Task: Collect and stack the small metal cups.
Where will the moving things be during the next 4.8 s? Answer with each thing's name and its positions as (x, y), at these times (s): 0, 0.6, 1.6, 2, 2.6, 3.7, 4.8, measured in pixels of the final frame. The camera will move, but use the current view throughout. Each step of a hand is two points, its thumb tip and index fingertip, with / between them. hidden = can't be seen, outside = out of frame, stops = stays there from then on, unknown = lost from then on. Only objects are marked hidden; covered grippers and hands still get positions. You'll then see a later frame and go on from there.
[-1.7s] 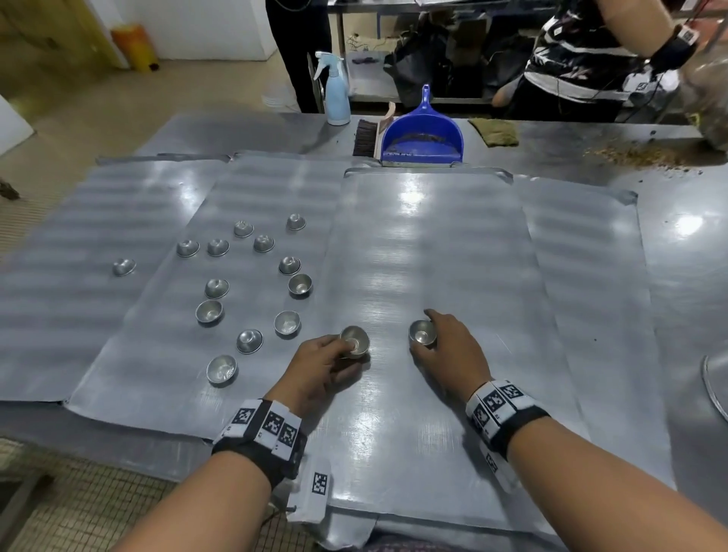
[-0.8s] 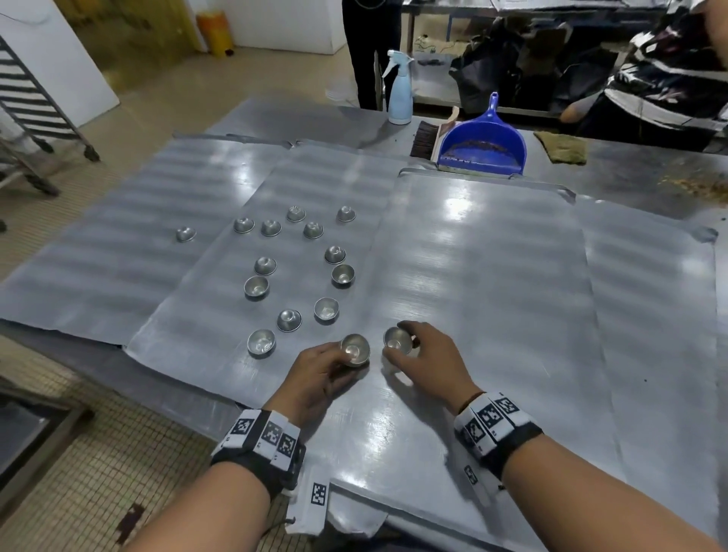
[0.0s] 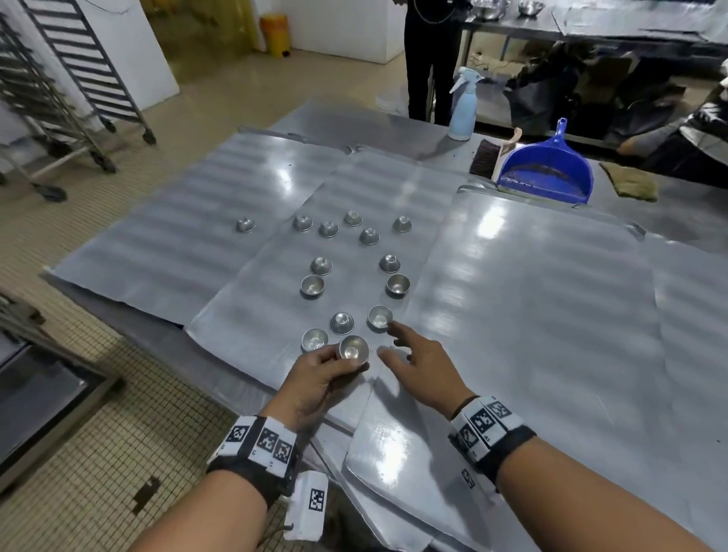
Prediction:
stack of small metal cups: (354, 349) (267, 356) (276, 337) (283, 343) (289, 346) (288, 333) (308, 333)
small metal cup: (314, 340) (314, 340) (327, 333) (293, 339) hidden hidden hidden
left hand: (359, 362)/(360, 352) (272, 366)/(275, 357) (270, 339)/(277, 339) (266, 330)/(285, 334) (283, 348)/(290, 346) (283, 334)/(291, 336) (287, 313)/(308, 332)
right hand: (379, 348)/(385, 321) (316, 334)/(319, 312) (310, 344)/(323, 324) (279, 349)/(294, 318) (331, 331)/(331, 318) (344, 338)/(345, 325) (333, 332)/(349, 308)

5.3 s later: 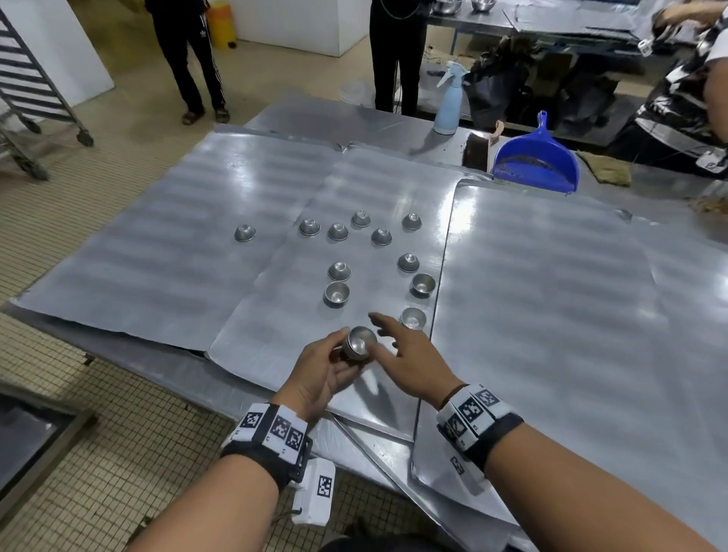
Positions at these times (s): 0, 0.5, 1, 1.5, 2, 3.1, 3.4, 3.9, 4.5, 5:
stack of small metal cups: (359, 344) (363, 344) (375, 338) (363, 319) (311, 293) (290, 289) (285, 287) stops
small metal cup: (413, 319) (412, 318) (402, 314) (366, 311) hidden hidden hidden hidden hidden hidden
left hand: (348, 331)/(360, 340) (363, 346)/(363, 346) (371, 338)/(377, 340) (354, 317)/(366, 322) (305, 290)/(316, 297) (286, 284)/(284, 285) (283, 283)/(286, 282) (278, 268)/(281, 284) (238, 253)/(232, 253) (251, 234)/(249, 228)
right hand: (368, 341)/(369, 313) (408, 331)/(409, 311) (394, 327)/(395, 298) (355, 321)/(364, 297) (343, 275)/(351, 265) (334, 298)/(341, 286) (336, 298)/(347, 282) (333, 298)/(343, 284) (333, 295)/(344, 279) (327, 291)/(342, 278)

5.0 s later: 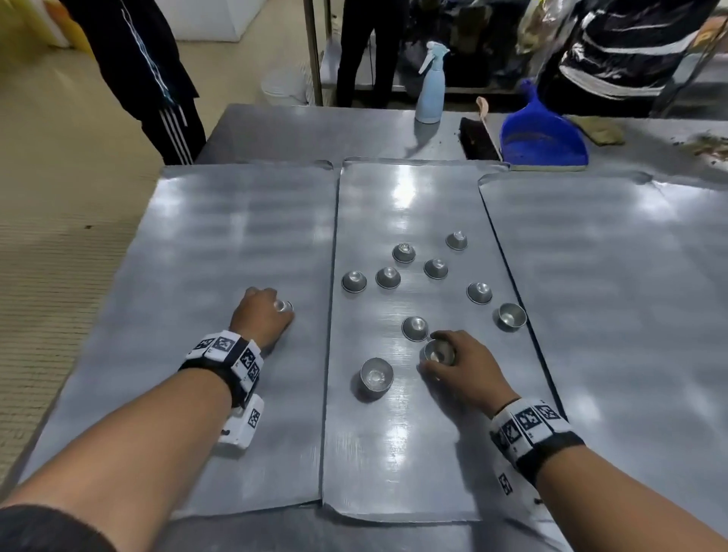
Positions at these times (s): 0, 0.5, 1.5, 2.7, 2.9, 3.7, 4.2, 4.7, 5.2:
small metal cup: (438, 354) (434, 349) (420, 303) hidden hidden hidden hidden hidden hidden
small metal cup: (282, 307) (283, 305) (338, 310) (367, 312) (361, 312) (362, 305) (390, 299) (431, 299) (469, 315)
small metal cup: (415, 328) (415, 328) (415, 328) (415, 328) (420, 328) (428, 332) (456, 310) (447, 297) hidden
left hand: (288, 310)/(278, 301) (279, 294)/(284, 296) (338, 319)/(345, 305) (367, 315)/(374, 309) (363, 316)/(369, 311) (365, 310)/(370, 305) (394, 308)/(399, 297) (421, 315)/(440, 303) (466, 329)/(474, 314)
right hand: (424, 364)/(429, 340) (417, 358)/(425, 336) (407, 319)/(413, 284) (420, 346)/(414, 309) (419, 341)/(420, 321) (418, 347)/(426, 309) (440, 321)/(454, 291) (444, 315)/(443, 270) (519, 290)/(508, 265)

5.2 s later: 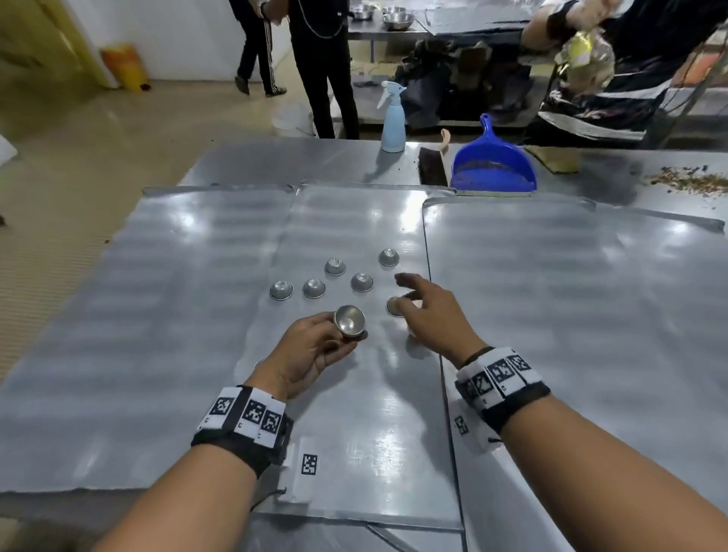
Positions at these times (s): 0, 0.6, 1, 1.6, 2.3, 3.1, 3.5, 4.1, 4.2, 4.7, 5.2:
small metal cup: (349, 321) (362, 331) (369, 333) (362, 337) (354, 335) (364, 340) (371, 338) (361, 323) (349, 318) (234, 315) (212, 315)
small metal cup: (421, 329) (417, 329) (407, 318) hidden hidden hidden hidden hidden hidden hidden hidden
small metal cup: (396, 306) (396, 306) (396, 306) (398, 308) (400, 311) (414, 342) (418, 335) (368, 318) (353, 314) hidden hidden
left hand: (343, 333)/(356, 321) (364, 339)/(367, 329) (370, 341)/(375, 333) (349, 352)/(365, 337) (344, 347)/(357, 337) (364, 348)/(368, 340) (372, 344)/(375, 338) (347, 322)/(362, 319) (336, 320)/(352, 316) (226, 321)/(238, 318) (203, 319)/(219, 315)
right hand: (397, 299)/(394, 277) (412, 335)/(416, 328) (398, 328)/(402, 304) (377, 328)/(369, 299) (404, 320)/(398, 308) (407, 350)/(409, 337) (405, 344)/(412, 316) (357, 335)/(361, 298) (342, 334)/(346, 292) (286, 288)/(293, 282) (277, 296)/(281, 292)

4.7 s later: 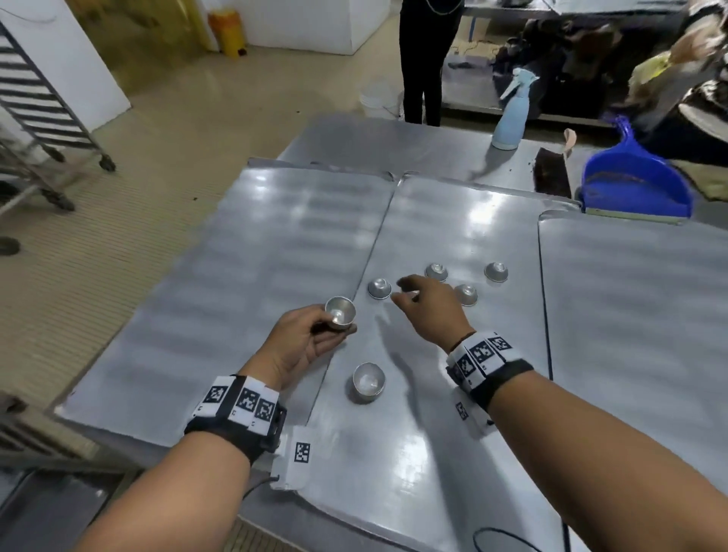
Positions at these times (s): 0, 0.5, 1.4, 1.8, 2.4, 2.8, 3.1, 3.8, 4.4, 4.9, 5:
small metal cup: (340, 312) (314, 304) (334, 303) (338, 309) (350, 321) (352, 307) (347, 301) (349, 300) (352, 304) (358, 312) (362, 316)
small metal cup: (379, 288) (374, 290) (389, 318) (391, 302) (355, 317) hidden hidden hidden hidden hidden hidden
small metal cup: (407, 290) (407, 290) (407, 290) (407, 290) (407, 290) (407, 290) (411, 293) (418, 300) (427, 322) (378, 301) (369, 313)
left hand: (332, 317)/(344, 315) (306, 308)/(319, 306) (328, 304)/(340, 304) (328, 317)/(344, 312) (338, 322)/(353, 317) (351, 311)/(357, 309) (350, 305)/(355, 302) (352, 304)/(357, 301) (357, 312)/(361, 306) (340, 311)/(364, 310) (340, 311)/(364, 310)
right hand: (394, 292)/(398, 285) (373, 293)/(375, 289) (375, 327)/(388, 303) (375, 317)/(387, 290) (342, 342)/(347, 292) (409, 297)/(417, 282) (410, 301)/(412, 273) (411, 307)/(415, 291) (412, 329)/(425, 314) (364, 319)/(375, 283) (358, 330)/(367, 292)

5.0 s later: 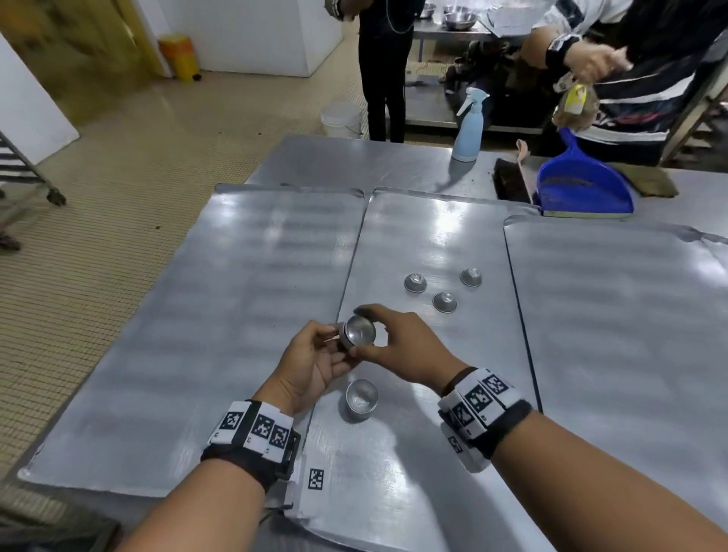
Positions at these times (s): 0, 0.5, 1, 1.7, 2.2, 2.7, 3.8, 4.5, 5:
small metal cup: (354, 335) (362, 330) (361, 329) (365, 329) (357, 331) (349, 335) (346, 311) (346, 325) (349, 328)
small metal cup: (445, 302) (445, 302) (441, 300) (445, 323) (436, 327) (355, 330) hidden hidden hidden
small metal cup: (415, 283) (415, 283) (415, 283) (415, 283) (415, 283) (415, 283) (412, 290) (411, 314) (353, 322)
left hand: (331, 331)/(355, 328) (358, 331)/(365, 334) (359, 327)/(365, 322) (365, 327)/(370, 324) (348, 331)/(360, 333) (337, 335)/(350, 330) (337, 314)/(348, 312) (337, 327)/(348, 327) (335, 327)/(350, 325)
right hand: (352, 349)/(357, 310) (412, 321)/(424, 291) (440, 307)/(439, 293) (437, 328)/(444, 323) (421, 336)/(430, 317) (340, 347)/(345, 310) (410, 298)/(412, 282) (397, 321)/(407, 304) (341, 337)/(348, 305)

